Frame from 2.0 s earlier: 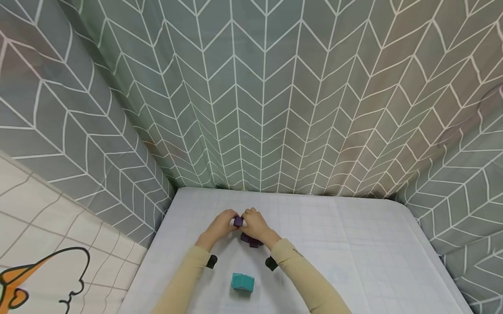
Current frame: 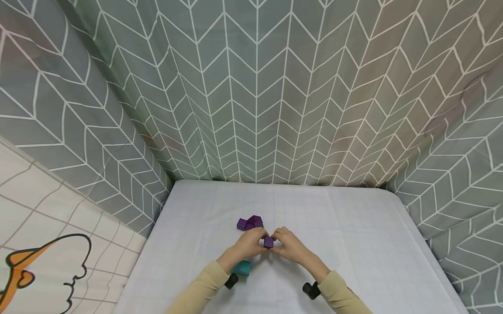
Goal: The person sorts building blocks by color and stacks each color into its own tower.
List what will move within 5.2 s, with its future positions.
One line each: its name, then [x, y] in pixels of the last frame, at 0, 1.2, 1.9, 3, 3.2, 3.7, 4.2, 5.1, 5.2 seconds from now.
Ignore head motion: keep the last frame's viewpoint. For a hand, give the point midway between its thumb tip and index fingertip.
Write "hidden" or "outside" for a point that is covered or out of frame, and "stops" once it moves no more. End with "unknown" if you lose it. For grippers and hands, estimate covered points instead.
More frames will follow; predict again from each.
purple cube: [268, 242] [269, 253] [267, 253] [273, 257] [277, 259] [281, 266] [280, 270] stops
left hand: [268, 247] [265, 260] [265, 260] [269, 262] [272, 264] [280, 269] [280, 274] stops
right hand: [269, 249] [268, 260] [268, 260] [273, 262] [276, 264] [282, 271] [280, 277] [292, 218] [285, 210]

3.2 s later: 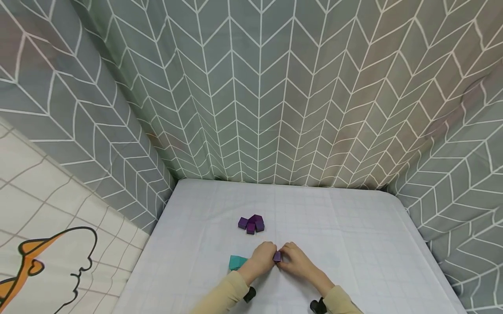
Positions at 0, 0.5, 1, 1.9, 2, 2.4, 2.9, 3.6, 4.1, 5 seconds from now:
purple cube: [277, 256] [281, 263] [280, 268] stops
purple cube: [259, 226] [259, 226] [259, 226] [259, 226] [259, 226] [259, 226] [260, 225] [260, 226] [260, 224] [284, 242]
left hand: [272, 262] [281, 267] [280, 272] stops
right hand: [277, 262] [282, 269] [280, 275] [292, 217] [286, 209] [263, 216] [256, 228] [260, 232] [258, 229] [284, 248]

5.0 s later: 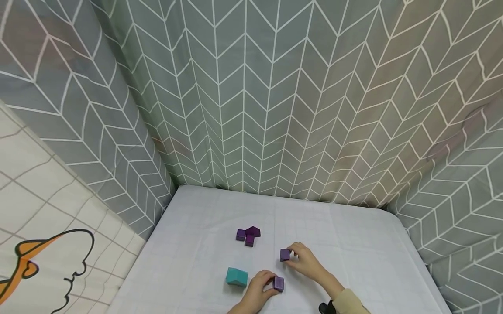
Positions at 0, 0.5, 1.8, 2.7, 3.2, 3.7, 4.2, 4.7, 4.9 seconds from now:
purple cube: [284, 255] [293, 280] [290, 284] stops
right hand: [284, 261] [291, 288] [283, 291] [288, 289] [294, 255] [294, 243] [283, 232] [263, 226] [254, 226]

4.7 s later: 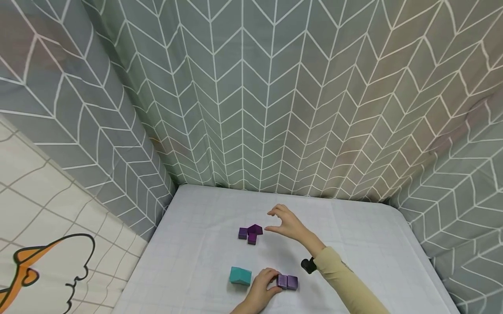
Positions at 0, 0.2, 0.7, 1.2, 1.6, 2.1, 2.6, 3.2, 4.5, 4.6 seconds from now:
purple cube: [243, 233] [243, 233] [243, 233] [243, 233] [242, 233] [243, 233] [246, 225] [258, 213] [283, 238] [284, 246]
right hand: [265, 225] [256, 225] [242, 231] [241, 237] [241, 238] [241, 238] [245, 229] [256, 217] [281, 245] [281, 251]

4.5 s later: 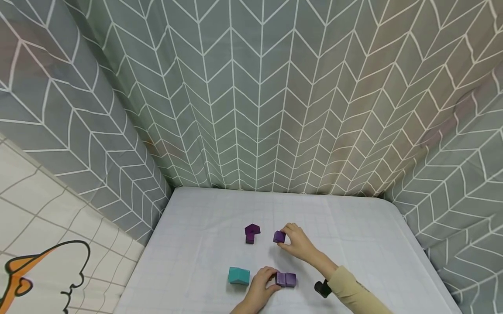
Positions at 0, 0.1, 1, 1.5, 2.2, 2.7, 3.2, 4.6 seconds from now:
purple cube: [279, 236] [280, 244] [283, 274] stops
right hand: [277, 243] [278, 249] [282, 281] [281, 283] [281, 282] [281, 283] [285, 275] [250, 234]

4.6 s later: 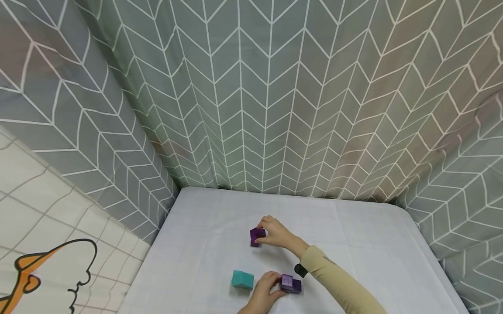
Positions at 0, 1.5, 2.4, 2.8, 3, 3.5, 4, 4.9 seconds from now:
magenta-purple cube: [255, 242] [255, 242] [267, 231] [280, 229] [285, 232] [298, 256] [301, 280] [299, 284]
right hand: [255, 238] [255, 247] [266, 234] [279, 233] [284, 236] [297, 261] [300, 287] [296, 291]

